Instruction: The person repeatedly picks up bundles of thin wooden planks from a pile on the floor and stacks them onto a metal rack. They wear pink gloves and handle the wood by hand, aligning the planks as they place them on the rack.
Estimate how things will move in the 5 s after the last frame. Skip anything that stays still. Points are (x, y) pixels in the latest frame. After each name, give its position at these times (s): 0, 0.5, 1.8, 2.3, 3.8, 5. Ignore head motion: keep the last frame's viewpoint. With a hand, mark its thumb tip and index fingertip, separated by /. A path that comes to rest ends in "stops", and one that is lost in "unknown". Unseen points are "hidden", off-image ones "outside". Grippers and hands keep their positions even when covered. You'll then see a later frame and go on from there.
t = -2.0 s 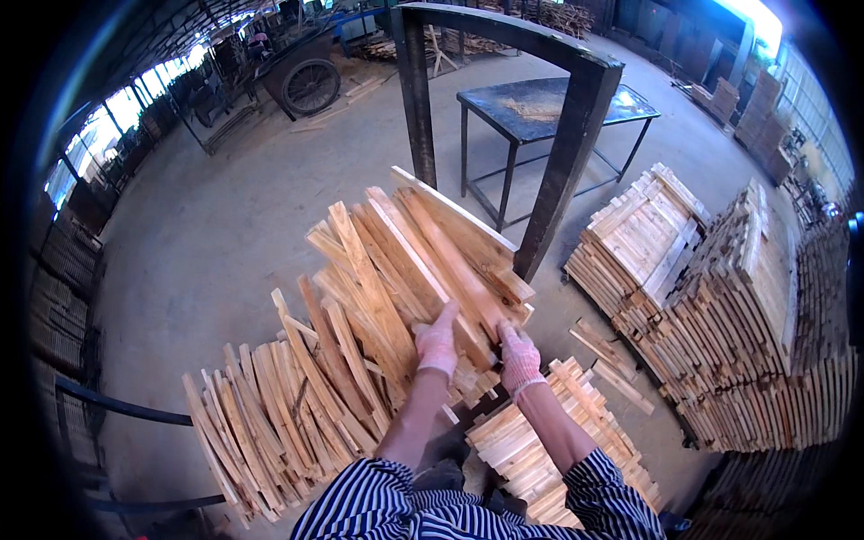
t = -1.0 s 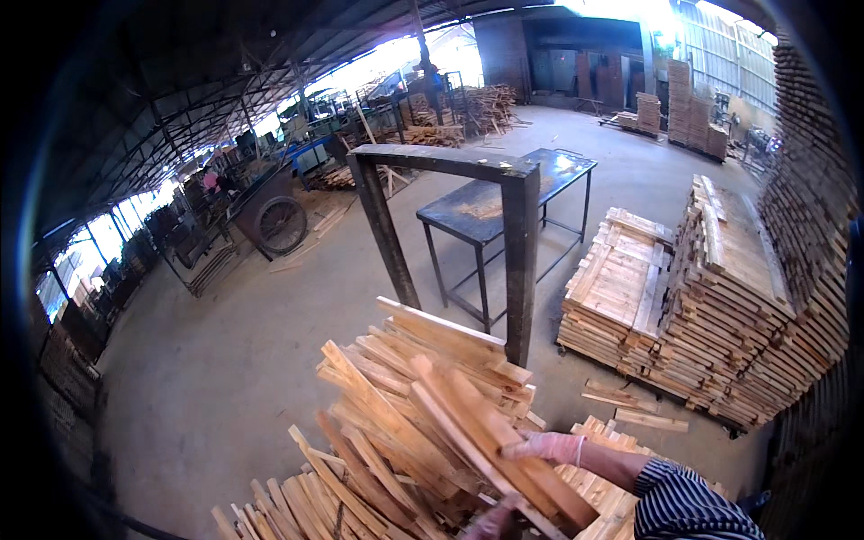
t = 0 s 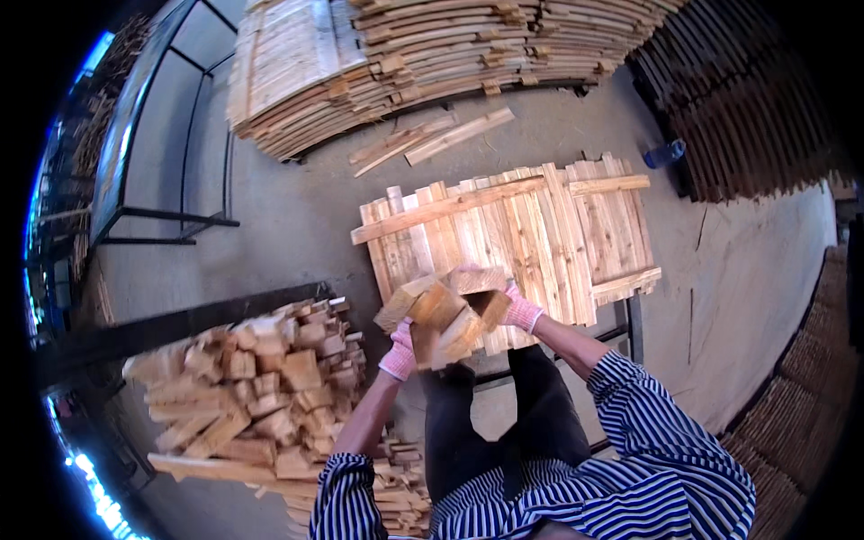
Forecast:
bundle of reddish wooden planks: (445, 313) (477, 232) (507, 249) (509, 250) (540, 243) (544, 244)
pale wooden plank: hidden hidden (612, 225) (623, 221) (646, 205) (646, 205)
left hand: (441, 340)/(430, 313) (468, 244)/(471, 236) (525, 227)/(510, 233) (524, 230)/(510, 235) (549, 219)/(536, 225) (556, 227)/(550, 230)
right hand: (462, 325)/(454, 276) (516, 260)/(523, 232) (568, 238)/(573, 217) (613, 231)/(627, 215) (572, 249)/(581, 233) (574, 231)/(582, 223)

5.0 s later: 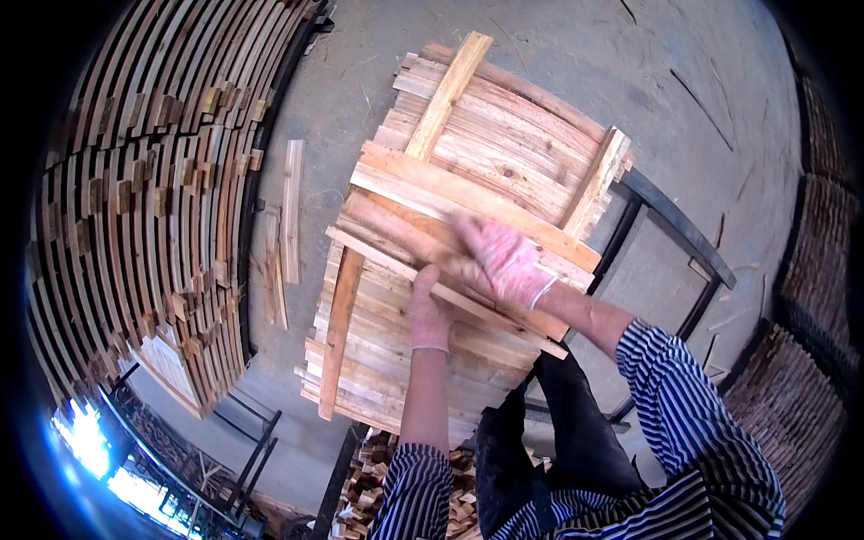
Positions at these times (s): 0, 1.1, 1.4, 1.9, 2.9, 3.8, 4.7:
bundle of reddish wooden planks: (445, 281) (457, 255) (457, 255) hidden hidden hidden hidden
left hand: (431, 269)/(439, 255) (497, 276)/(453, 222) (390, 302)/(353, 286) (367, 339)/(331, 329) outside outside outside
right hand: (450, 264)/(461, 216) (505, 179)/(486, 154) (510, 174)/(492, 148) (502, 169)/(490, 139) outside outside outside

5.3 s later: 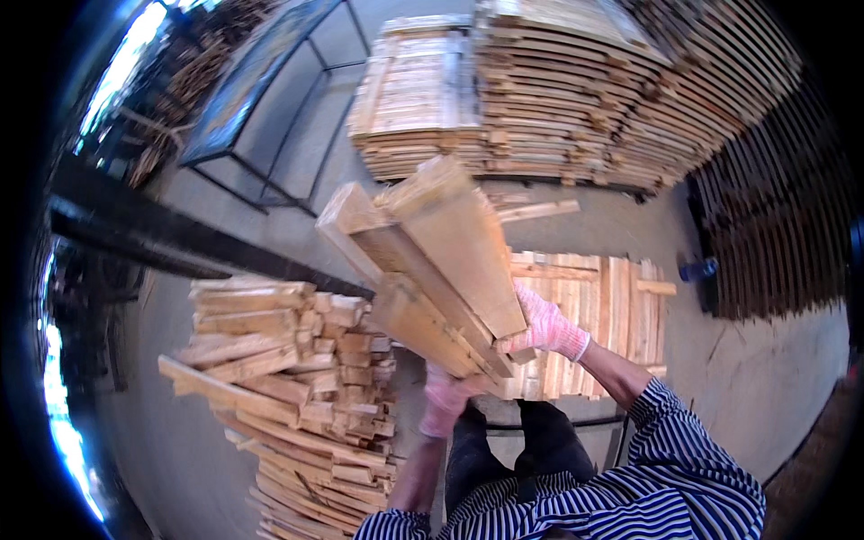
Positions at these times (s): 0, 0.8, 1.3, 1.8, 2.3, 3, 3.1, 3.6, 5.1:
bundle of pale wooden planks: (439, 277) (538, 272) (560, 324) (563, 320) (564, 319) (556, 321) (555, 321) (564, 320) (583, 321)
pair of pale wooden planks: hidden hidden (648, 304) (660, 320) (660, 319) (673, 317) (673, 317) (658, 314) hidden
left hand: (489, 372)/(466, 344) (530, 315)/(524, 301) (558, 303)/(556, 306) (560, 297)/(557, 302) (558, 300)/(555, 301) (556, 298)/(551, 299) (555, 299)/(549, 299) (565, 300)/(558, 303) (596, 306)/(586, 311)
right hand: (490, 354)/(487, 286) (551, 325)/(564, 298) (625, 326)/(646, 319) (649, 326)/(656, 324) (632, 331)/(632, 325) (623, 331)/(631, 319) (635, 331)/(642, 321) (649, 320)/(643, 327) (656, 327)/(662, 317)

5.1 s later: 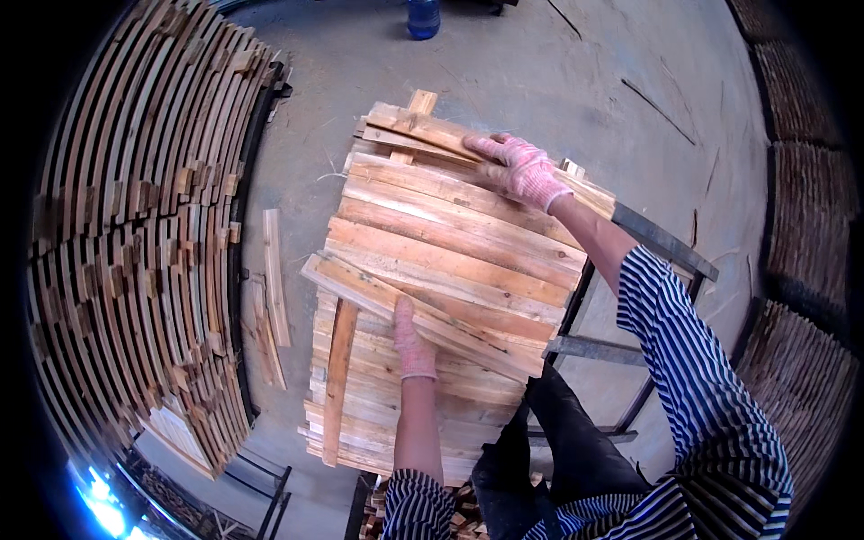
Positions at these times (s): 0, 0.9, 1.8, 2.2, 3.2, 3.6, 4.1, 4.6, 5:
bundle of pale wooden planks: (421, 317) (443, 287) hidden hidden hidden hidden hidden hidden hidden
bundle of yellowish wooden planks: hidden hidden outside outside outside outside outside (377, 491) (389, 418)
left hand: (401, 299)/(409, 290) (478, 291)/(413, 247) outside/(466, 539) outside outside outside outside (409, 513)/(382, 488) (387, 443)/(369, 417)
right hand: (479, 179)/(465, 152) (488, 167)/(477, 148) (432, 506)/(407, 487) outside outside outside outside (411, 511)/(361, 476) (411, 445)/(401, 368)

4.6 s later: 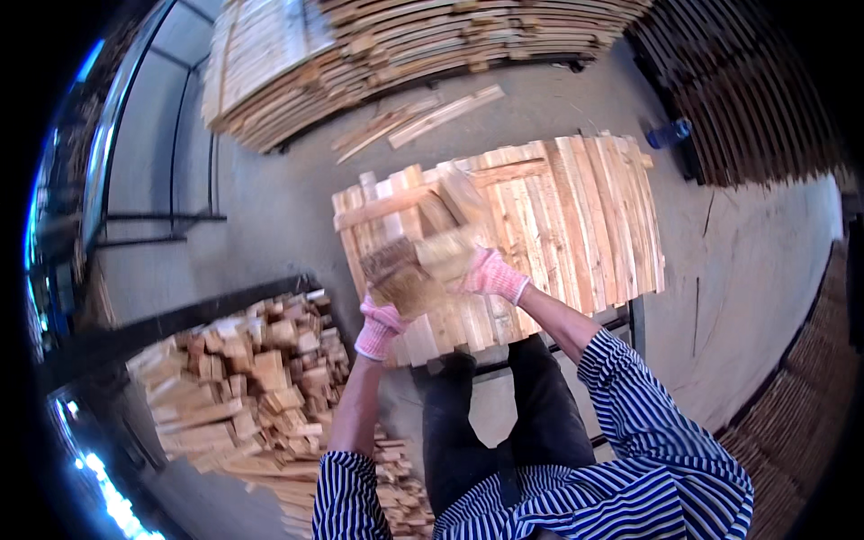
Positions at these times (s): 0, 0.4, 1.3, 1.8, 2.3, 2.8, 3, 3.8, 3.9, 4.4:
bundle of yellowish wooden planks: (425, 256) (532, 223) (551, 233) (543, 235) (545, 236) (547, 232) (547, 232) (538, 233) stops
pair of narrow wooden planks: hidden hidden (630, 222) (674, 214) (657, 214) (662, 213) (661, 212) stops
left hand: (429, 298)/(426, 262) (530, 226)/(516, 210) (566, 210)/(548, 207) (557, 210)/(542, 208) (558, 212)/(538, 207) (561, 210)/(547, 211) (561, 210)/(548, 210) (553, 214)/(532, 211) stops
right hand: (444, 294)/(440, 231) (547, 242)/(563, 216) (621, 230)/(631, 207) (666, 219)/(673, 201) (657, 214)/(661, 211) (656, 218)/(659, 212) (651, 220)/(652, 213) (656, 203)/(659, 204) (653, 205)/(655, 206) (647, 201)/(651, 197)

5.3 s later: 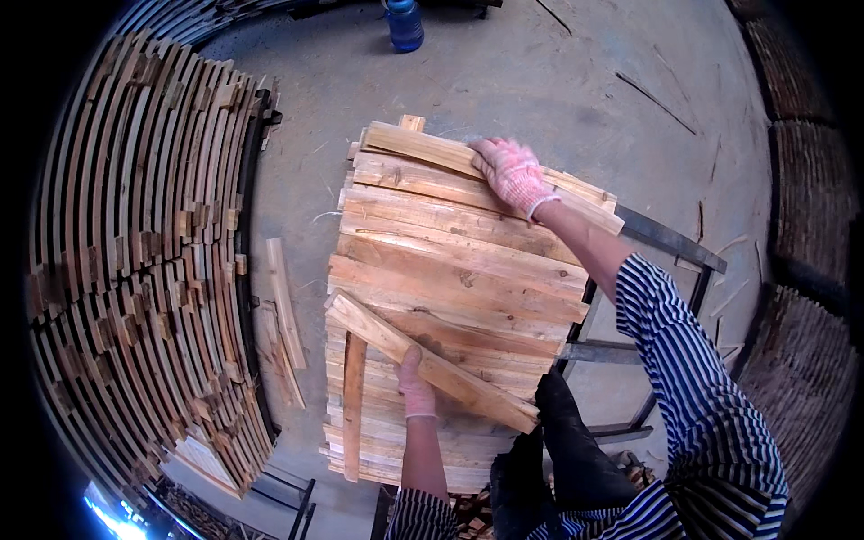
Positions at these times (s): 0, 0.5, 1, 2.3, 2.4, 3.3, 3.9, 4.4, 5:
bundle of yellowish wooden planks: (431, 363) (430, 366) (431, 364) (482, 492) (482, 490) hidden hidden hidden hidden
brown wooden spacer plank: (352, 394) (352, 394) (352, 394) (348, 452) (348, 444) (345, 449) (352, 415) (348, 431) (350, 448)
yellowish wooden plank: hidden hidden hidden hidden hidden (415, 405) (389, 285) (391, 275) (387, 267)
thin tan wooden plank: hidden hidden hidden hidden hidden (385, 514) (408, 462) (408, 462) (425, 482)
left hand: (415, 352)/(407, 342) (407, 349)/(416, 341) (411, 347)/(406, 341) (456, 507)/(460, 483) (458, 506)/(462, 482) (414, 495)/(393, 495) (367, 432)/(342, 424) (382, 422)/(346, 423) (440, 463)/(414, 462)
right hand: (473, 166)/(472, 147) (470, 189)/(467, 157) (480, 153)/(469, 135) (361, 434)/(354, 442) (359, 431)/(352, 438) (436, 409)/(398, 402) (396, 289)/(374, 303) (395, 271)/(368, 285) (484, 346)/(465, 326)

